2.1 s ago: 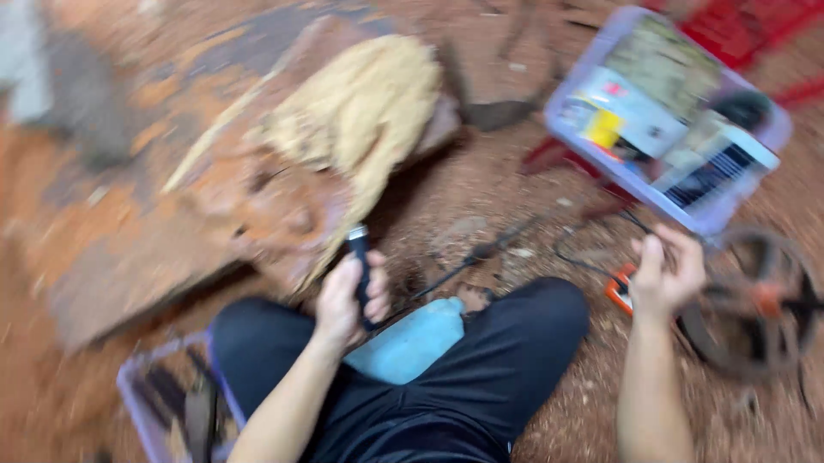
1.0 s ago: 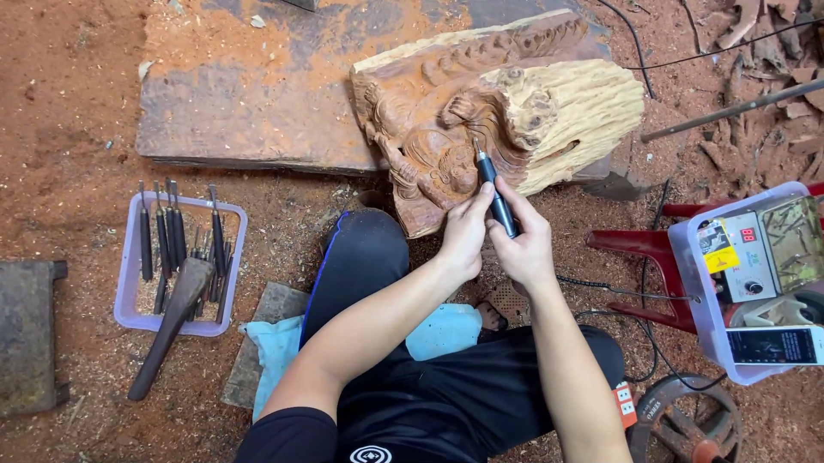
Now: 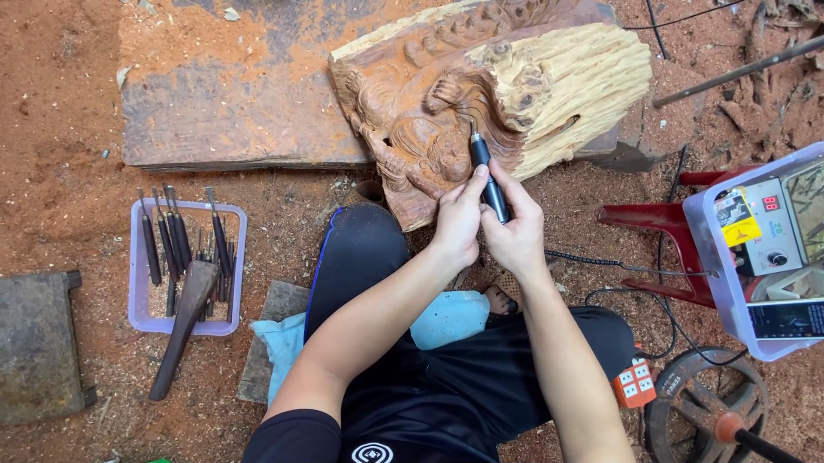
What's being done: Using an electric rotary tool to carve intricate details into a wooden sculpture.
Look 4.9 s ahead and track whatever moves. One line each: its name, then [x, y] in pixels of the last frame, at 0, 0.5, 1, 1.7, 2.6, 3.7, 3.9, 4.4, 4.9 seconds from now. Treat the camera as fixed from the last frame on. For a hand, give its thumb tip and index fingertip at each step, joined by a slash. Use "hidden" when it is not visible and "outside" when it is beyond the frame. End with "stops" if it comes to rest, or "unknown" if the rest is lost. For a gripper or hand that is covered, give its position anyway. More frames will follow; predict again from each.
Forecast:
left hand: [486, 168]/[495, 184] [489, 168]/[496, 182] [486, 170]/[495, 182] [487, 172]/[495, 186] [484, 166]/[493, 182] [489, 159]/[500, 166] [494, 158]/[504, 165] [500, 164]/[509, 173] [502, 163]/[513, 174]
right hand: [486, 206]/[492, 160] [486, 207]/[494, 163] [485, 206]/[493, 162] [485, 208]/[493, 164] [482, 207]/[488, 161] [496, 201]/[488, 153] [499, 200]/[493, 151] stops

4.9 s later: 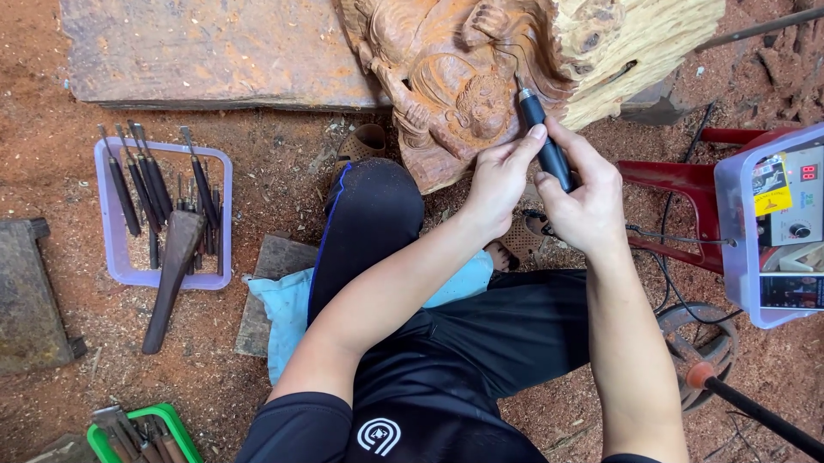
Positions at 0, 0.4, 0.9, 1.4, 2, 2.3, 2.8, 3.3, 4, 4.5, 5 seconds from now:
black rotary carving handpiece: [545, 143] [545, 159] [543, 153] [538, 164] [529, 133] [542, 154] [492, 229] [467, 220] [455, 203] stops
left hand: [548, 124]/[557, 136] [546, 141]/[553, 152] [548, 138]/[553, 146] [539, 154]/[547, 161] [528, 112]/[538, 130] [545, 144]/[555, 151] [487, 218]/[501, 211] [457, 199]/[479, 199] [447, 181]/[466, 185] stops
right hand: [545, 173]/[549, 116] [544, 190]/[544, 136] [542, 185]/[544, 131] [532, 193]/[550, 144] [528, 163]/[538, 107] [532, 184]/[556, 135] [478, 249]/[504, 203] [463, 244]/[472, 200] [456, 226]/[460, 183] stops

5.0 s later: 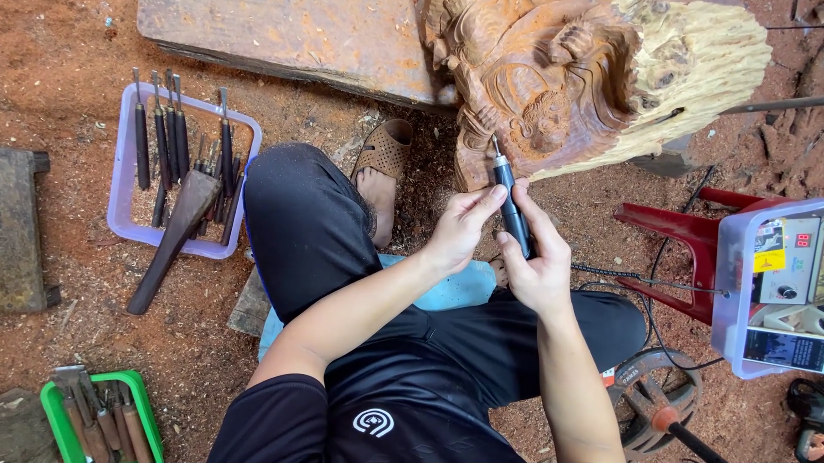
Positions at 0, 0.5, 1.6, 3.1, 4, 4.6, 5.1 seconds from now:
black rotary carving handpiece: [510, 207] [497, 224] [491, 231] [504, 210] [498, 208] [505, 213] [507, 204]
left hand: [510, 184]/[526, 189] [505, 198]/[516, 209] [488, 212]/[513, 202] [505, 180]/[518, 186] [497, 181]/[513, 199] [513, 189]/[527, 208] [515, 179]/[528, 196]
right hand: [506, 233]/[521, 187] [481, 257]/[512, 205] [485, 262]/[496, 210] [501, 240]/[510, 194] [497, 237]/[509, 193] [493, 245]/[513, 203] [496, 232]/[519, 186]

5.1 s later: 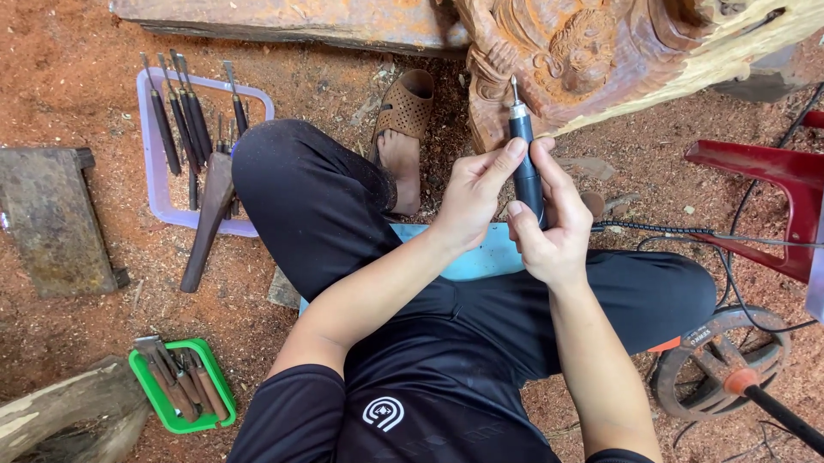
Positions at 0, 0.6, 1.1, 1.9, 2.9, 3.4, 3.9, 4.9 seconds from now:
black rotary carving handpiece: [525, 167] [542, 187] [525, 171] [518, 165] stops
left hand: [530, 136]/[549, 156] [539, 155]/[557, 158] [524, 140]/[544, 139] [520, 137]/[539, 137] stops
right hand: [516, 200]/[540, 142] [538, 217]/[557, 163] [521, 203]/[536, 150] [514, 197]/[529, 148] stops

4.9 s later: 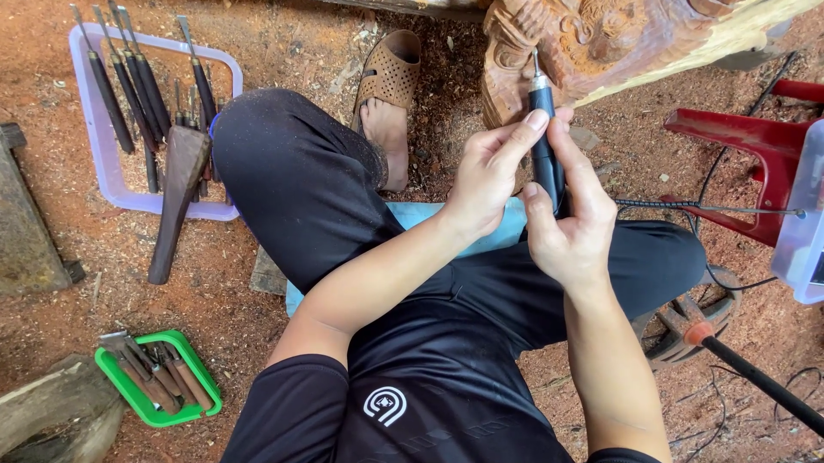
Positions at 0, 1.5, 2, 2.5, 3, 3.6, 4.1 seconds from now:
black rotary carving handpiece: [546, 143] [545, 140] [548, 151] [544, 142] [544, 141] [565, 179] [576, 190]
left hand: [552, 110]/[570, 118] [552, 108]/[567, 112] [554, 113]/[569, 116] [552, 109]/[568, 112] [552, 107]/[567, 111] [572, 149]/[594, 133] [587, 161]/[602, 156]
right hand: [538, 179]/[559, 125] [537, 176]/[558, 123] [542, 184]/[563, 131] [537, 177]/[557, 122] [536, 177]/[555, 121] [553, 219]/[586, 170] [562, 214]/[597, 168]

